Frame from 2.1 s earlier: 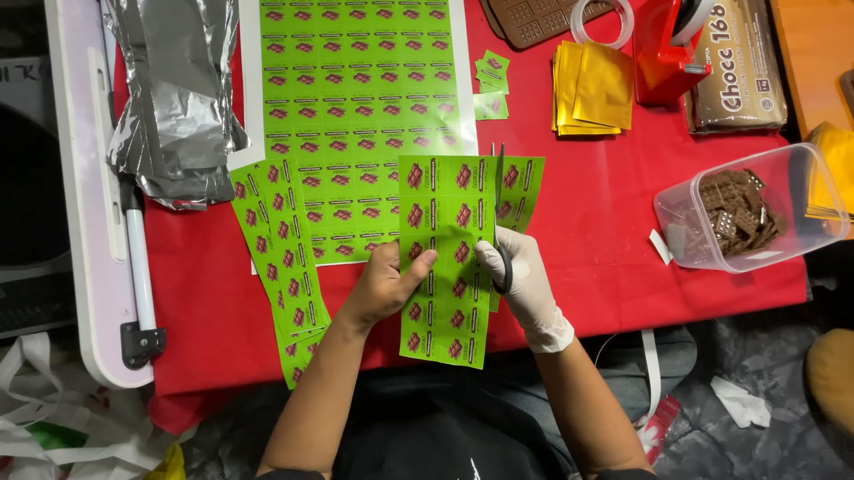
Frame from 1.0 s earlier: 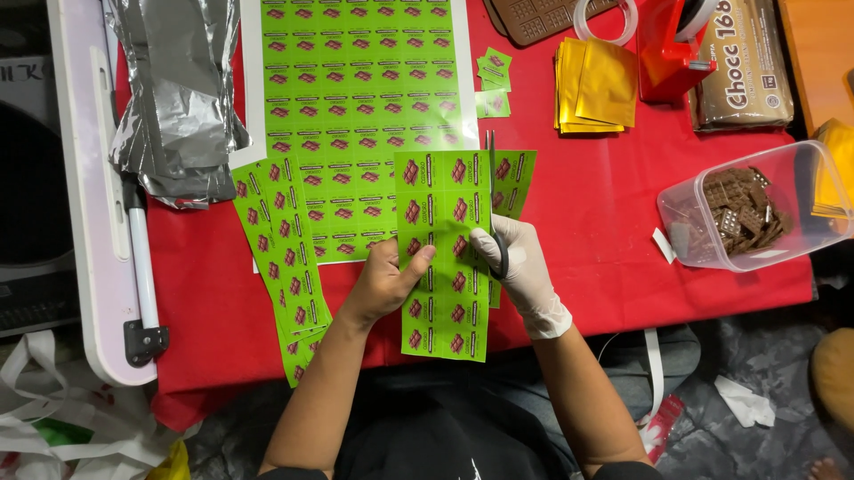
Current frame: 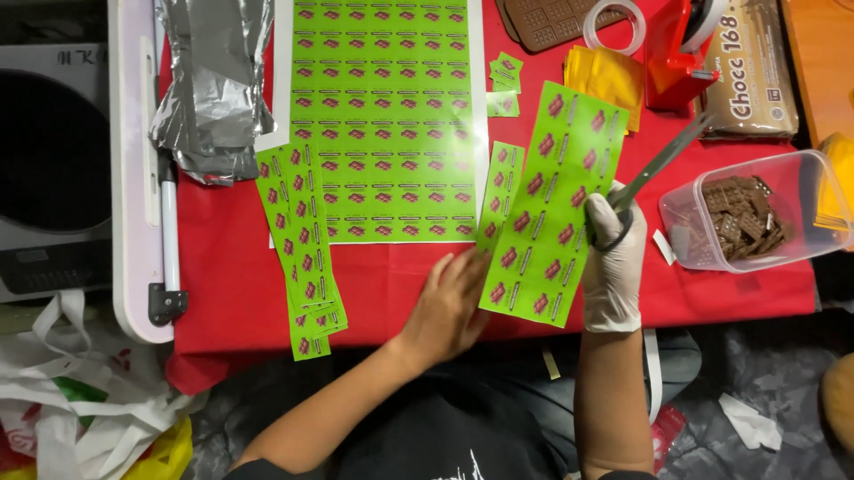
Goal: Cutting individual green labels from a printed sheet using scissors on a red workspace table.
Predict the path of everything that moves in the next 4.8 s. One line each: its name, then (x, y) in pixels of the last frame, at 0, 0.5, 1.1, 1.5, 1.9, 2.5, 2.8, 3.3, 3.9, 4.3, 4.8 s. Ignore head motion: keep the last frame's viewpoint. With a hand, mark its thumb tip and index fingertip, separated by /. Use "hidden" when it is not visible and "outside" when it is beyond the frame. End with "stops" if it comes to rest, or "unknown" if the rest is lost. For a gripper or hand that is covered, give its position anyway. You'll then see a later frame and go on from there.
black-handled scissors: (638, 187) (631, 189) (576, 188) (515, 199) (541, 186) (549, 171) (533, 208) (475, 298) stops
green label strip: (499, 197) (356, 288) (289, 230) stops
green label sheet piece, cut down to a strip: (554, 204) (557, 203) (506, 218) (457, 237) (469, 247) (477, 226) (435, 169) (454, 176) stops
left hand: (486, 309)/(491, 269) (328, 334)/(339, 300) (301, 319)/(311, 283) (432, 226)/(416, 202) (442, 233)/(434, 202) (439, 270)/(437, 228) (414, 218)/(408, 192) (435, 234)/(425, 201) stops
right hand: (587, 198)/(596, 187) (590, 196)/(586, 179) (524, 193)/(533, 183) (473, 221)/(483, 211) (503, 192)/(511, 184) (505, 183)/(522, 171) (508, 219)/(499, 206) (454, 318)/(445, 301) (452, 321)/(445, 307) (450, 317)/(447, 308) (450, 316)/(448, 314)

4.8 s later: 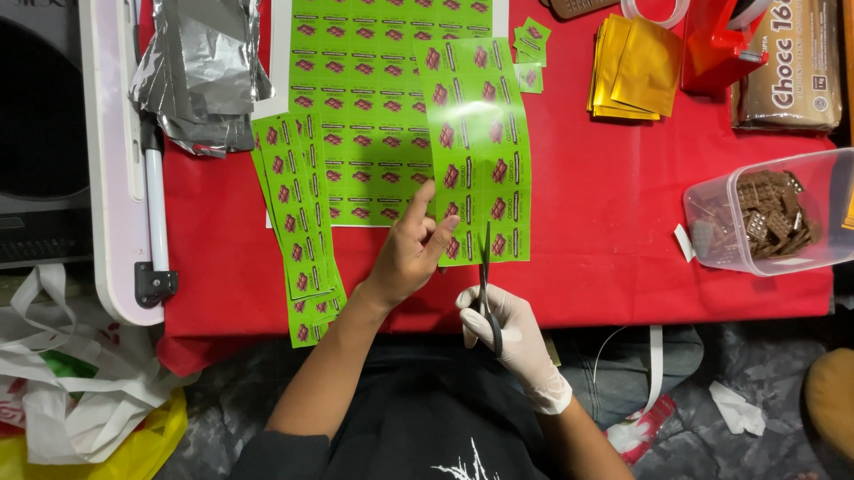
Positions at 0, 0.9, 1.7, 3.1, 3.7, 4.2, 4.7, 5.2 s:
green label sheet piece, cut down to a strip: (475, 153) (478, 169) (475, 172) (475, 190) (473, 195) (472, 197) (463, 204) (462, 205)
left hand: (450, 225)/(438, 183) (455, 235)/(443, 189) (455, 240)/(442, 191) (462, 256)/(450, 208) (458, 260)/(450, 212) (461, 265)/(450, 217) (451, 244)/(448, 213) (453, 216)/(452, 239)
right hand: (459, 311)/(456, 307) (459, 310)/(457, 304) (459, 311)/(457, 304) (464, 302)/(473, 324) (466, 304)/(473, 319) (467, 302)/(470, 318) (463, 310)/(467, 316) (462, 317)/(466, 332)

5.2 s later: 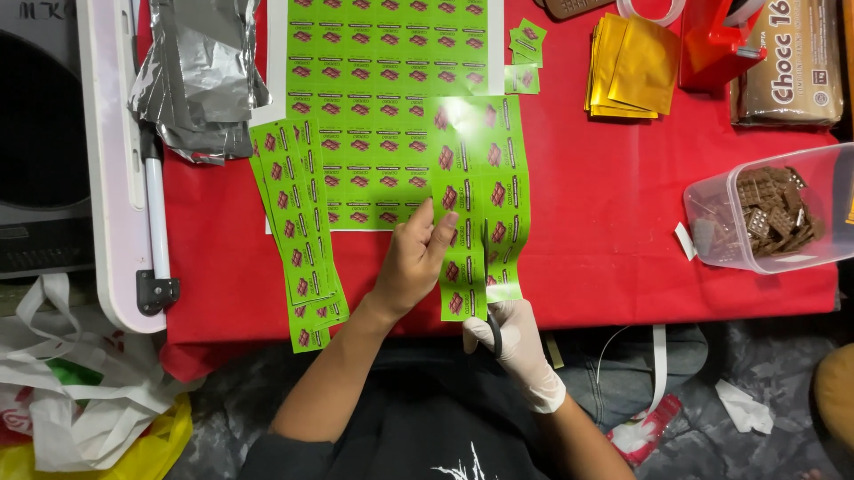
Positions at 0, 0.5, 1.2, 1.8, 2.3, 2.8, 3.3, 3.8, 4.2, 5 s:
black-handled scissors: (487, 291) (483, 298) (513, 313) (504, 282) (503, 281) (501, 279) stops
green label sheet piece, cut down to a strip: (460, 208) (451, 202) (446, 198) (471, 227) (469, 226) (470, 221) (468, 225) (469, 228) (469, 231) (465, 238)
green label strip: (506, 200) (496, 193) (492, 188) (515, 199) stops
left hand: (451, 219)/(451, 242) (443, 215)/(445, 239) (440, 212)/(445, 227) (464, 230)/(466, 247) (462, 231)/(468, 242) (462, 232)/(468, 247) (462, 236)/(467, 249) (461, 239)/(465, 250) (463, 242)/(467, 254) (455, 218)/(461, 232)
right hand: (461, 320)/(466, 335) (452, 326)/(457, 337) (512, 347)/(496, 351) (475, 301)/(467, 303) (475, 304)/(471, 308) (476, 304)/(471, 312) (476, 293)/(467, 292) (469, 298)/(471, 303) (471, 293)/(469, 303) (459, 305)/(466, 300)

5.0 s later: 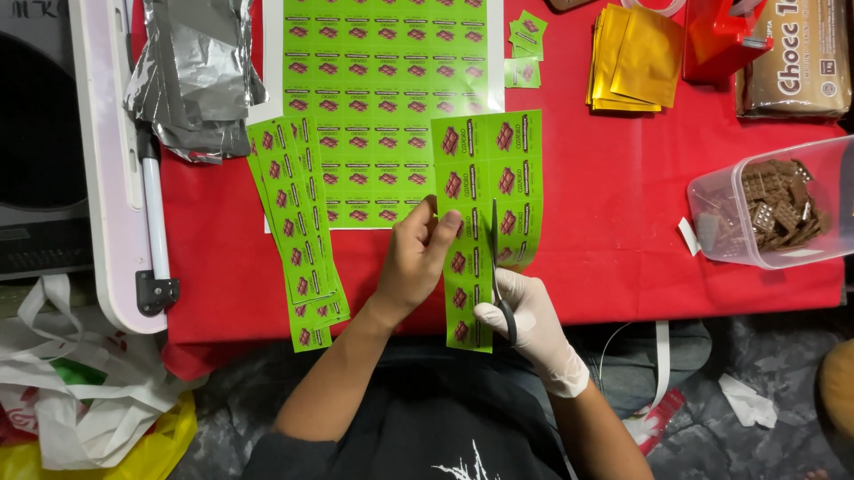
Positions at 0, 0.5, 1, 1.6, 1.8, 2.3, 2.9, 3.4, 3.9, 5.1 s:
green label sheet piece, cut down to a strip: (464, 236) (465, 239) (466, 239) (464, 242) (464, 242) (466, 249) (466, 249) (467, 256) (461, 264) (462, 275)
green label strip: (518, 195) (521, 197) (519, 197) (520, 198) (520, 199) (522, 198) (521, 197) (524, 200) (513, 210) (512, 214)
left hand: (454, 216)/(460, 231) (462, 221)/(450, 252) (461, 223)/(447, 255) (463, 226)/(447, 258) (463, 227)/(446, 259) (466, 233)/(446, 264) (467, 232)/(447, 264) (468, 238)/(446, 268) (441, 205)/(447, 242) (451, 209)/(448, 250)
right hand: (458, 305)/(465, 299) (466, 293)/(467, 292) (466, 294)/(465, 292) (461, 294)/(464, 289) (461, 294)/(467, 294) (466, 286)/(473, 293) (458, 290)/(469, 300) (464, 280)/(475, 291) (460, 295)/(469, 305) (458, 288)/(467, 296)

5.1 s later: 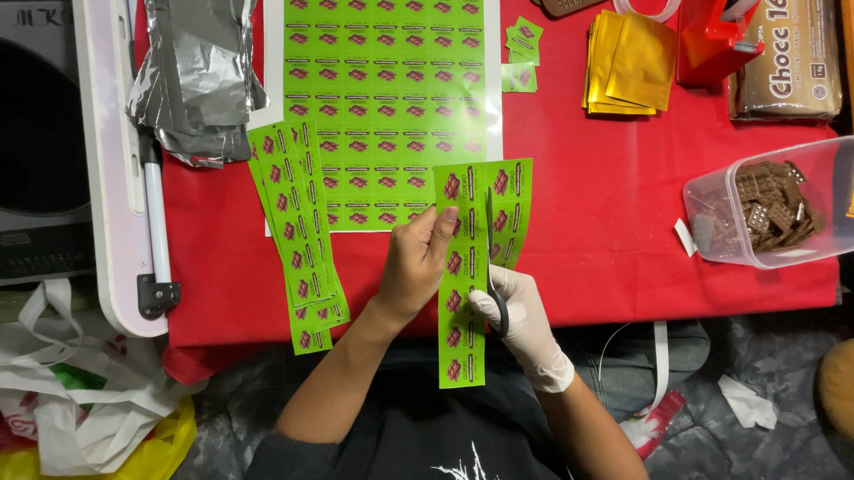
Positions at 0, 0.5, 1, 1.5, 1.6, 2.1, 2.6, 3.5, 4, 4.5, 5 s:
black-handled scissors: (491, 264) (495, 259) (495, 259) (497, 256) (497, 256) (498, 256) (498, 254) (497, 246) (491, 238) (586, 190) (578, 172)
green label sheet piece, cut down to a strip: (462, 276) (466, 281) (463, 285) (466, 287) (467, 287) (467, 292) (465, 292) (466, 287) (462, 292) (498, 257) (506, 243)
left hand: (449, 211)/(447, 252) (455, 219)/(450, 260) (452, 223)/(448, 262) (455, 228)/(450, 268) (456, 229)/(450, 269) (458, 233)/(443, 273) (458, 231)/(447, 271) (460, 235)/(443, 275) (456, 230)/(438, 269) (492, 233)/(487, 232) (504, 237)/(474, 219)
right hand: (458, 289)/(467, 297) (462, 282)/(470, 290) (461, 282)/(469, 289) (466, 279)/(476, 292) (464, 274)/(476, 291) (465, 279)/(477, 292) (463, 275)/(478, 294) (469, 267)/(483, 279) (453, 259)/(472, 276) (539, 203)/(555, 186) (538, 179)/(560, 165)

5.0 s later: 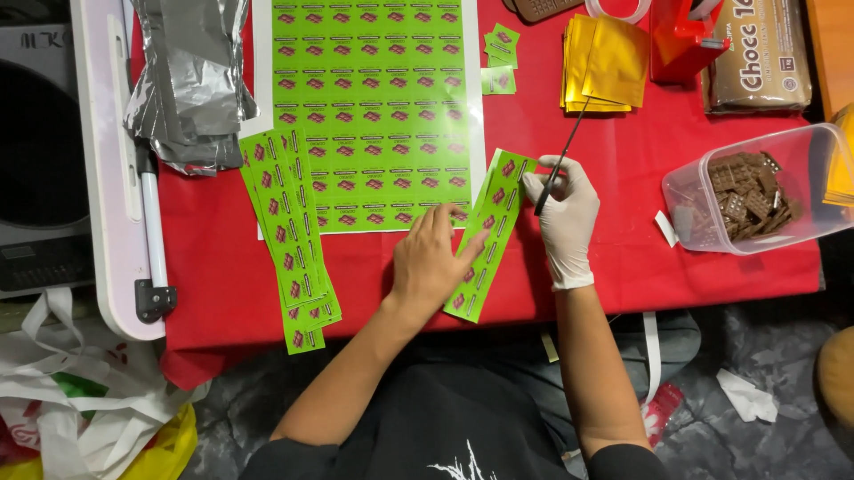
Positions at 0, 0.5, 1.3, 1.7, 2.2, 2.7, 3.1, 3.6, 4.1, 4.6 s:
black-handled scissors: (556, 167) (549, 159) (541, 151) (541, 153) (542, 153) (543, 152) (518, 189) (546, 194) (532, 192) (504, 265)
green label sheet piece, cut down to a strip: (490, 237) (492, 224) (408, 215) (277, 224) (287, 222) (281, 223) (427, 244) (429, 240) (417, 225) (390, 221)
green label strip: (480, 220) (483, 201) (417, 221) (288, 230) (299, 225) (296, 227) (266, 226) stops
left hand: (486, 230)/(459, 215) (483, 283)/(453, 242) (395, 252)/(390, 223) (273, 264)/(253, 257) (286, 239)/(261, 231) (272, 242)/(265, 233) (389, 269)/(402, 247) (363, 244)/(364, 243) (457, 248)/(476, 249) (426, 222)/(434, 226)
right hand: (519, 174)/(539, 161) (529, 172)/(553, 150) (524, 174)/(543, 145) (522, 173)/(542, 145) (519, 174)/(540, 145) (515, 173)/(540, 143) (480, 218)/(493, 185) (501, 220)/(517, 200) (477, 218)/(497, 195) (484, 284)/(470, 269)

